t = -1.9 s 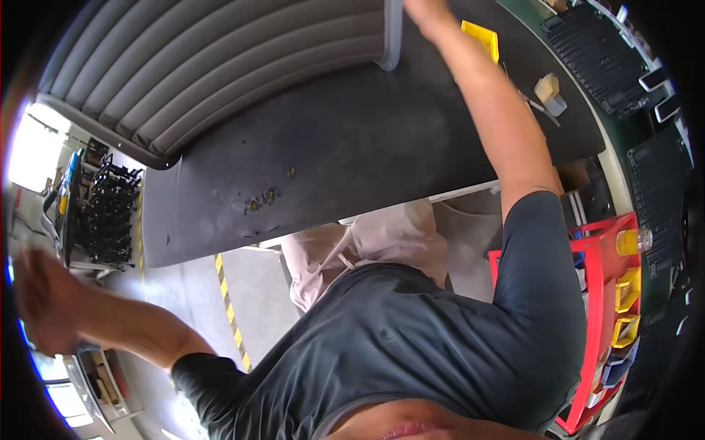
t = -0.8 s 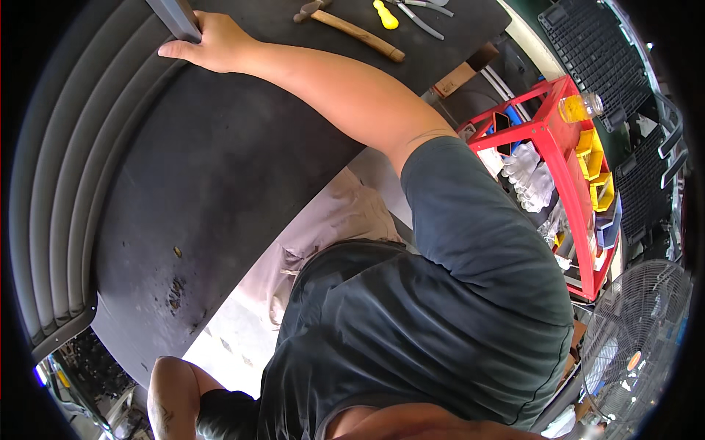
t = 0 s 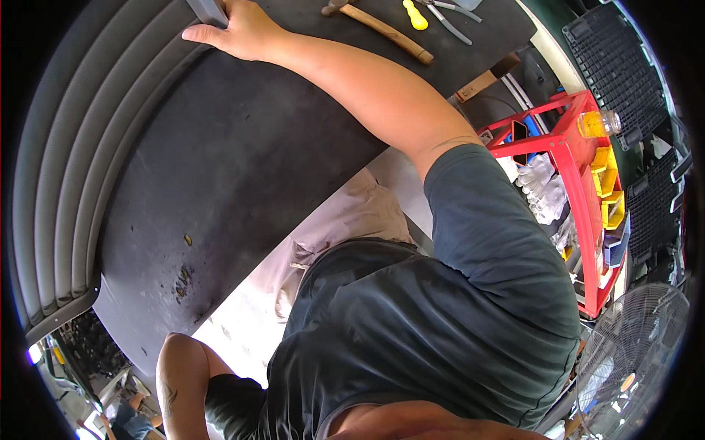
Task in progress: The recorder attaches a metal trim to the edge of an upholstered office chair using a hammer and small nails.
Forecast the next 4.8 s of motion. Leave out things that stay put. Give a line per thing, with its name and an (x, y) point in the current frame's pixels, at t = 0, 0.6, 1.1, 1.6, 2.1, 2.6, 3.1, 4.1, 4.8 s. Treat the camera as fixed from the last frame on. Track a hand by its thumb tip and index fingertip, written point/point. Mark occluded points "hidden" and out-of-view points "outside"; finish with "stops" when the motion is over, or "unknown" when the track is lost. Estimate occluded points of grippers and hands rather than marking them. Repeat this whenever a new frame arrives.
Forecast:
gray upholstered chair with metal trim: (83, 137) (81, 131) (83, 133) (79, 187) (94, 172) (98, 177) (101, 150) outside (184, 3)
yellow-handled awl: (414, 14) (414, 14) (414, 14) (414, 14) (414, 14) (414, 14) outside (143, 112) (151, 94)
left hand: (95, 385)/(80, 370) (113, 384)/(96, 370) (129, 386)/(110, 373) (127, 375)/(146, 377) (114, 265)/(148, 229) (349, 231)/(350, 211) (434, 39)/(427, 31) (127, 150)/(119, 136) (136, 144)/(133, 115)
right hand: (181, 41)/(203, 22) (184, 43)/(205, 22) (185, 41)/(206, 21) (205, 27)/(222, 21) (205, 26)/(219, 16) (201, 28)/(219, 15) (190, 39)/(206, 29) (214, 34)/(227, 5) (207, 44)/(217, 18)

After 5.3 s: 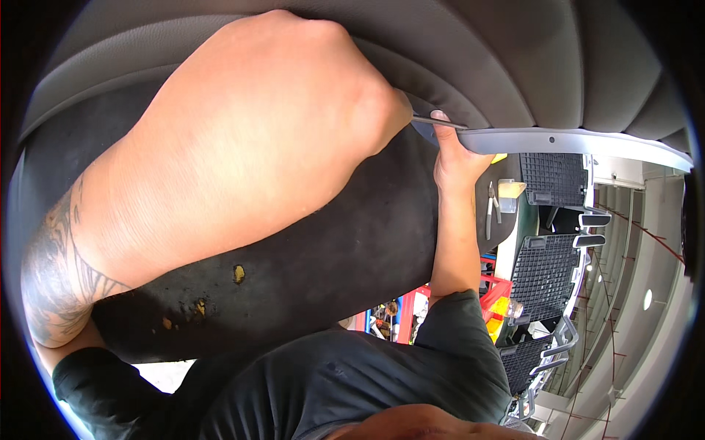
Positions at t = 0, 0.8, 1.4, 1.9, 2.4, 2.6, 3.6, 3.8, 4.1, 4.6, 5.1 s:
gray upholstered chair with metal trim: (463, 57) (465, 59) (460, 59) (460, 63) (457, 64) (447, 55) (448, 56) (446, 50) (442, 50) (444, 48) (460, 58)
yellow-handled awl: (425, 120) (423, 119) (419, 121) (417, 124) (415, 122) (401, 121) (391, 124) (394, 120) (384, 121) (388, 116) (383, 110)
left hand: (368, 132)/(394, 111) (351, 124)/(377, 108) (345, 125)/(378, 104) (349, 129)/(376, 110) (345, 125)/(366, 110) (338, 125)/(357, 111) (337, 127)/(355, 113) (339, 121)/(356, 108) (332, 124)/(350, 113) (321, 122)/(347, 111) (323, 110)/(333, 102)
right hand: (434, 113)/(451, 108) (429, 113)/(446, 108) (429, 116)/(445, 107) (444, 134)/(453, 110) (517, 160)/(489, 107) (518, 154)/(491, 91) (519, 139)/(491, 74) (520, 139)/(493, 76) (521, 136)/(493, 73) stops

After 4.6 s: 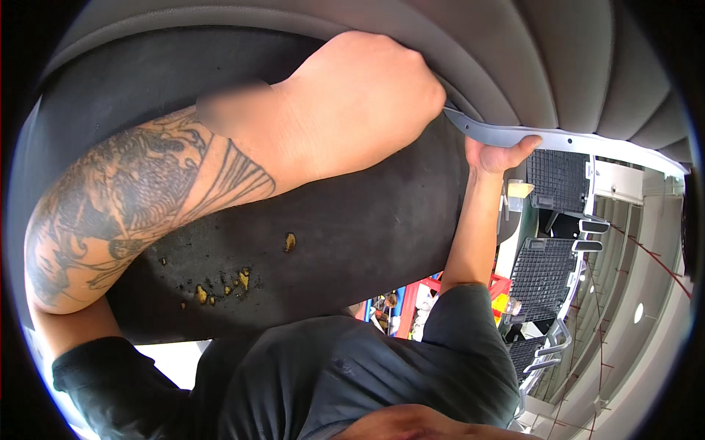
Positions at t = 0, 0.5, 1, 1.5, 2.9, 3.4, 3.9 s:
gray upholstered chair with metal trim: (485, 55) (498, 66) (495, 67) (498, 52) outside outside (404, 82)
yellow-handled awl: (448, 109) (441, 102) (437, 99) (424, 92) (394, 109) (452, 314) hidden
left hand: (384, 105)/(405, 98) (385, 95)/(393, 88) (385, 93)/(393, 87) (385, 99)/(379, 83) (320, 158)/(294, 122) unknown
right hand: (545, 141)/(523, 81) (547, 138)/(527, 82) (547, 137)/(527, 81) (544, 135)/(525, 77) (484, 92)/(464, 79) (460, 85)/(450, 48) (441, 122)/(427, 76)

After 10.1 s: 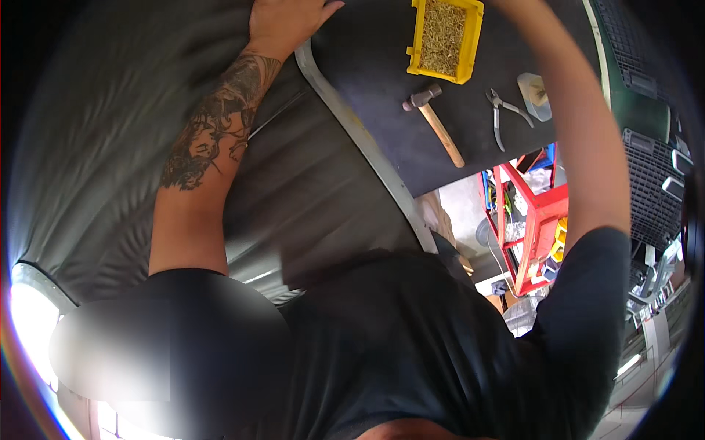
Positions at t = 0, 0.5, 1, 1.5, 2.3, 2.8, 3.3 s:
gray upholstered chair with metal trim: (209, 154) (207, 177) hidden hidden hidden hidden (215, 187)
wooden-handled hammer: (434, 123) (434, 123) (434, 123) (434, 123) (434, 123) (434, 119) (375, 69)
small brass nail: hidden hidden (335, 70) (314, 68) (313, 73) hidden hidden

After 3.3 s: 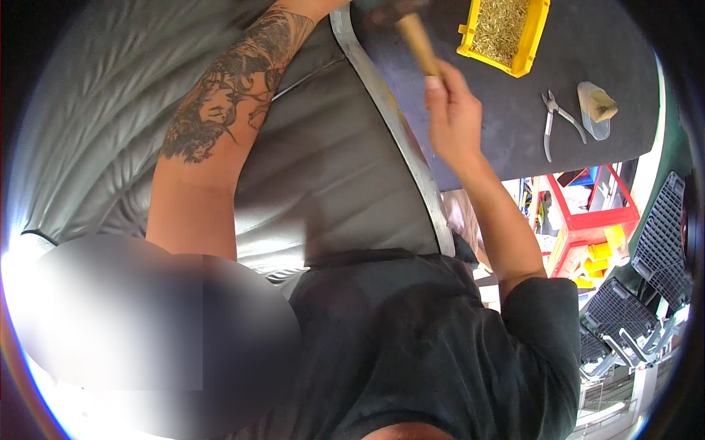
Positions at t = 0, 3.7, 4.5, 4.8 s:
gray upholstered chair with metal trim: (231, 154) (212, 142) (246, 115) (247, 118)
yellow-handled awl: (301, 80) (284, 62) (305, 32) (305, 32)
wooden-handled hammer: (419, 46) (445, 70) stops
left hand: outside (260, 93)/(268, 62) outside outside

